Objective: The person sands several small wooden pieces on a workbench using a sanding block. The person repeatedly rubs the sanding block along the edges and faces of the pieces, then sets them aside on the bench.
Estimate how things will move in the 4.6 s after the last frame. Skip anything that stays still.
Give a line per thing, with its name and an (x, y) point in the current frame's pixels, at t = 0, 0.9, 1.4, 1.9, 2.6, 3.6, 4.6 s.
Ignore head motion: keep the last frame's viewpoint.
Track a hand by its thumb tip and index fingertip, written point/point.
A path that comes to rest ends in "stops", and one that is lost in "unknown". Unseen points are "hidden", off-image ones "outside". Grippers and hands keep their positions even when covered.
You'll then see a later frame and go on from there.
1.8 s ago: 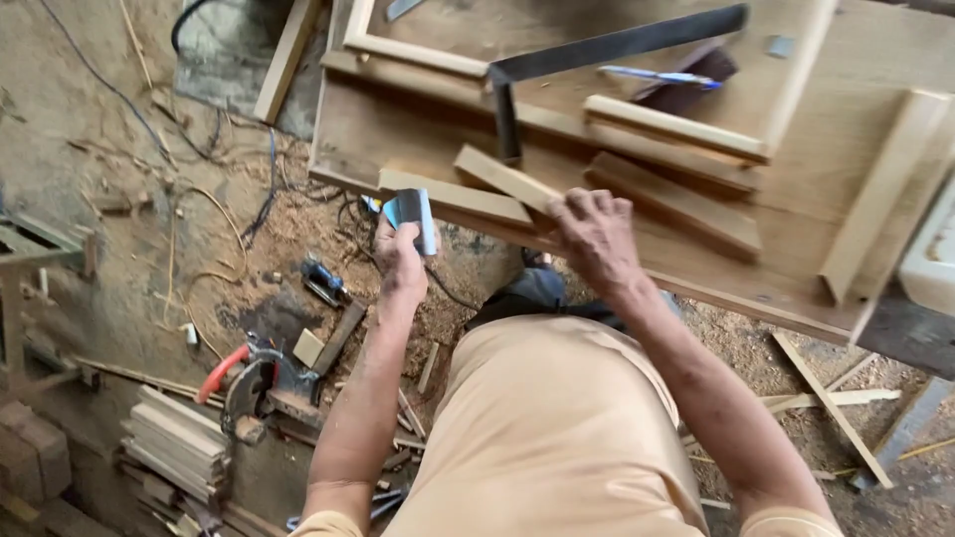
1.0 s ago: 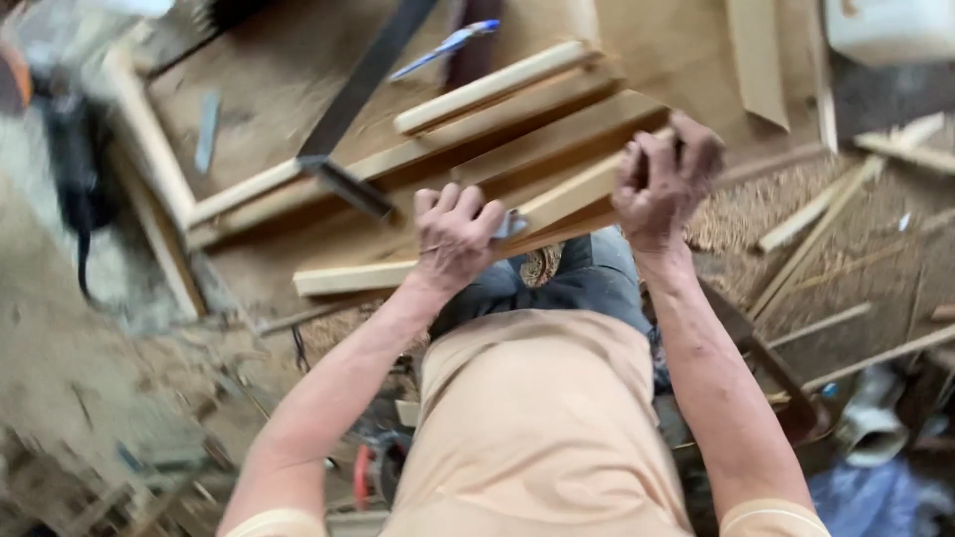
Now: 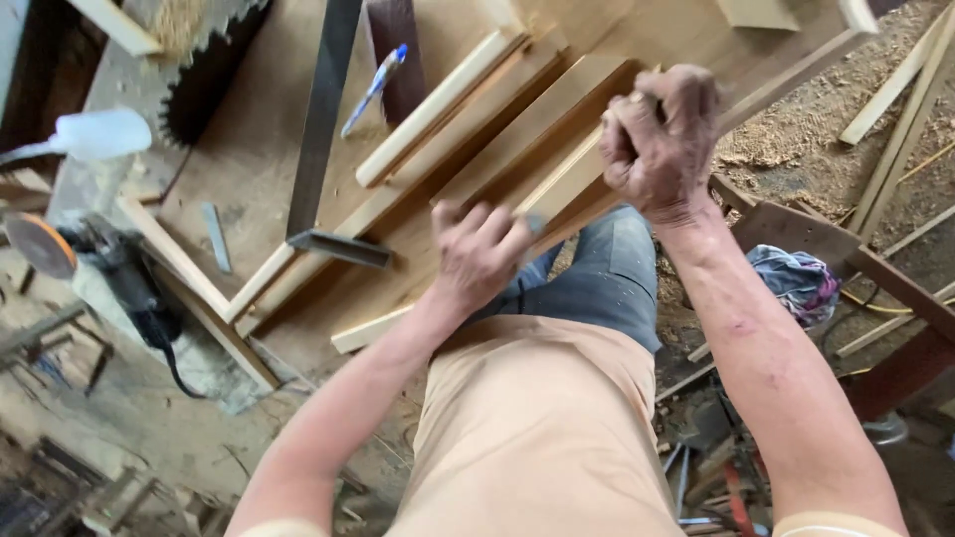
blue-grey sanding block: (530, 225) (530, 222) (408, 302) (359, 337) (369, 288) (356, 337) (395, 327)
short mitred wooden strip: (575, 175) (577, 176) (572, 181) (474, 270) (442, 278) (512, 305) (549, 233)
left hand: (512, 216)/(519, 231) (524, 211)/(523, 230) (392, 278)/(404, 287) (352, 326)/(353, 306) (363, 292)/(376, 298) (341, 318)/(353, 329) (398, 314)/(387, 321)
right hand: (628, 103)/(635, 103) (620, 114)/(631, 124) (525, 251)/(513, 213) (482, 280)/(438, 250) (445, 307)/(401, 259) (476, 322)/(474, 269) (482, 299)/(439, 271)

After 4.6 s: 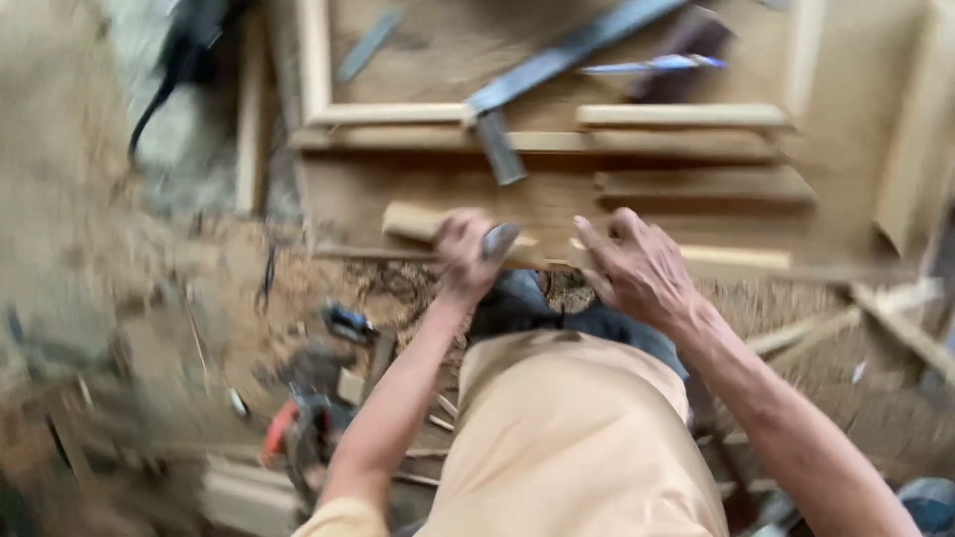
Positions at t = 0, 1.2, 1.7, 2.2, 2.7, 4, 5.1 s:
blue-grey sanding block: (498, 240) (268, 223) (264, 224) (261, 225) (259, 230) (271, 273) (265, 240)
short mitred wooden strip: (686, 258) (484, 184) stops
pale mitred wooden strip: (451, 233) (332, 210) (324, 207) (320, 207) (317, 205) (323, 218) (271, 198)
left hand: (512, 232)/(494, 230) (271, 213)/(273, 215) (260, 226)/(270, 220) (259, 224)/(268, 215) (258, 226)/(267, 216) (272, 261)/(283, 262) (265, 230)/(271, 230)
right hand: (585, 269)/(579, 225) (289, 225)/(279, 208) (289, 222)/(280, 207) (288, 220)/(282, 208) (284, 218)/(283, 208) (289, 245)/(294, 238) (277, 185)/(267, 179)

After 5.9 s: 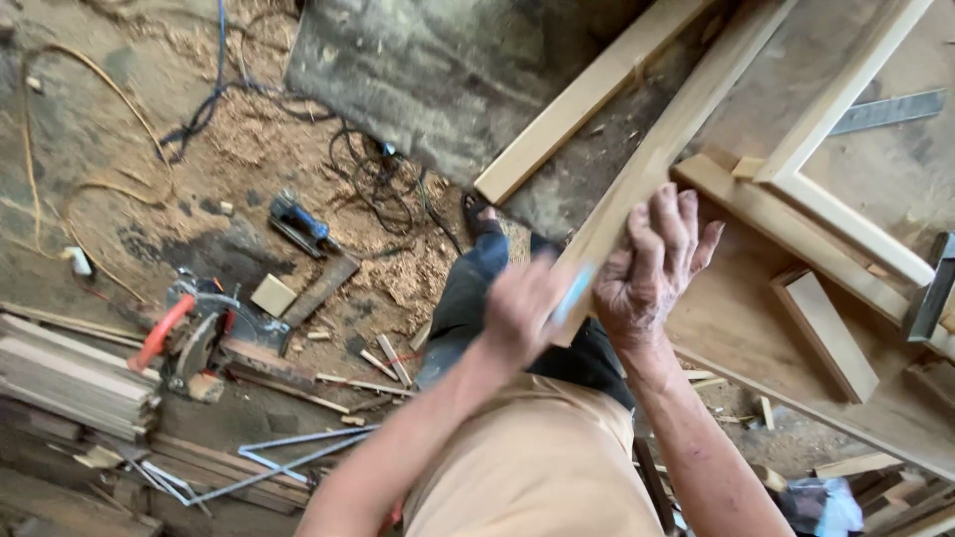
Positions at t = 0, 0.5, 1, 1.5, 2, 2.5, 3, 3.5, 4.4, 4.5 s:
blue-grey sanding block: (571, 294) (571, 303) (592, 235) (572, 265) (621, 187) (632, 262) (636, 188) (631, 205) (639, 230) (653, 214)
pale mitred wooden strip: (604, 239) (605, 235) (597, 243) (605, 257) (627, 252) (633, 253) (633, 265) (640, 267) (633, 265) (631, 260)
left hand: (564, 305)/(570, 273) (558, 308)/(569, 281) (593, 237)/(598, 210) (597, 264)/(589, 251) (622, 181)/(634, 167) (629, 263)/(627, 258) (644, 186)/(629, 189) (633, 200)/(621, 200) (644, 243)/(627, 223) (639, 221)/(641, 223)
right hand: (629, 227)/(632, 207) (626, 227)/(625, 207) (621, 235)/(618, 212) (625, 249)/(626, 228) (639, 254)/(631, 225) (646, 251)/(645, 251) (663, 255)/(646, 261) (662, 260)/(646, 265) (658, 265)/(642, 261) (643, 304)/(646, 278)

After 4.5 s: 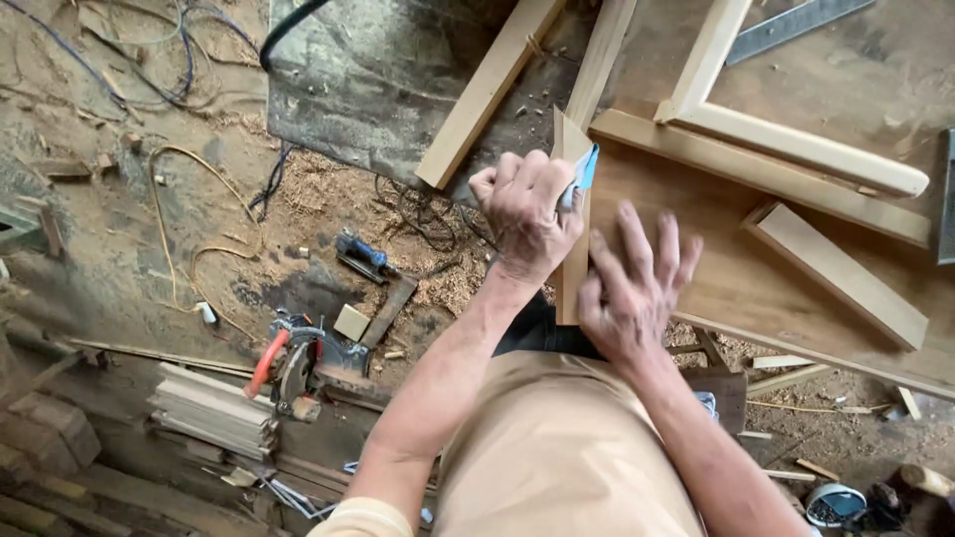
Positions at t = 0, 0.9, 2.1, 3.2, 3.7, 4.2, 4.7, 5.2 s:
blue-grey sanding block: (579, 176) (567, 135) (556, 313) (563, 342) (554, 346) (563, 240) (541, 301) (553, 251)
pale mitred wooden strip: (573, 224) (568, 218) (567, 221) (571, 231) (564, 226) (582, 195) (570, 215) (576, 195)
left hand: (570, 185)/(567, 186) (563, 131)/(555, 143) (551, 303)/(549, 297) (550, 332)/(554, 335) (558, 327)/(537, 345) (532, 240)/(548, 244) (532, 286)/(529, 272) (544, 246)/(545, 238)
right hand: (596, 265)/(589, 238) (567, 290)/(582, 270) (592, 121)/(559, 115) (569, 138)/(567, 140) (571, 132)/(571, 144) (562, 124)/(557, 142) (567, 124)/(555, 141) (559, 124)/(551, 141)

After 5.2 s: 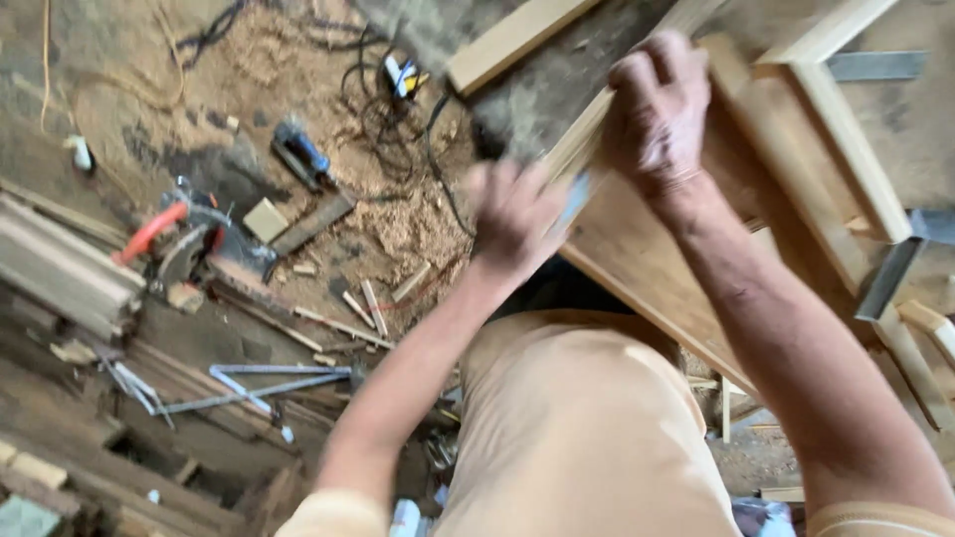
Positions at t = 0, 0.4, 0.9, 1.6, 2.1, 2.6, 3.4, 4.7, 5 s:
blue-grey sanding block: (571, 200) (598, 185) (546, 235) (531, 320) (697, 285) (496, 233) (506, 106) (516, 115) (561, 68)
short mitred wooden strip: (764, 243) (764, 243) (764, 243) (764, 243) (739, 277) (577, 193) (585, 162) (579, 169) (591, 164)
pale mitred wooden strip: (597, 157) (605, 140) (579, 172) (584, 202) (711, 124) (722, 127) stops
left hand: (563, 191)/(570, 183) (573, 175)/(586, 183) (537, 230)/(544, 215) (532, 310)/(533, 312) (739, 278)/(720, 273) (502, 215)/(494, 212) (514, 83)/(505, 89) (521, 91)/(524, 87) (559, 73)/(548, 72)
right hand: (635, 68)/(619, 84) (634, 72)/(626, 76) (636, 73)/(618, 80) (725, 252)/(760, 220) (759, 323)/(800, 310) (601, 239)/(622, 234) (582, 201)/(604, 173) (579, 200)/(594, 166) (585, 200)/(601, 169)

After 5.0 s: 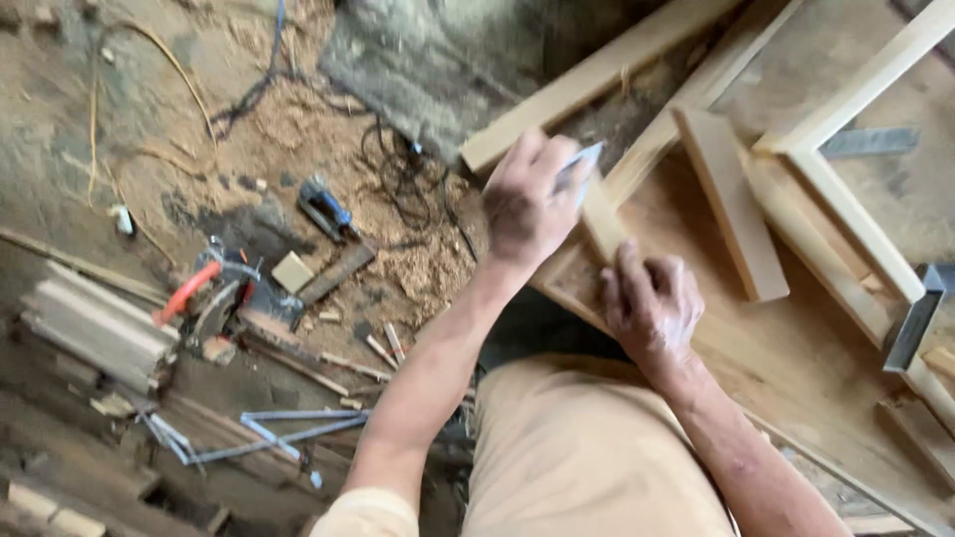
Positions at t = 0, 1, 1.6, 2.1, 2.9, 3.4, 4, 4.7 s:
blue-grey sanding block: (577, 170) (619, 248) (597, 220) (572, 185) (608, 203) (578, 335) (564, 358) (558, 366)
short mitred wooden strip: (609, 236) (612, 236) (619, 237) (616, 230) (629, 240) (620, 268) stops
left hand: (576, 174)/(566, 173) (600, 249)/(601, 256) (599, 208)/(586, 226) (572, 180)/(567, 171) (610, 198)/(608, 190) (567, 334)/(581, 320) (567, 344)/(573, 329) (555, 363)/(564, 347)
right hand: (607, 278)/(621, 250) (638, 279)/(652, 278) (641, 270)/(636, 246) (637, 267)/(630, 243) (636, 276)/(634, 257) (608, 296)/(631, 240) stops

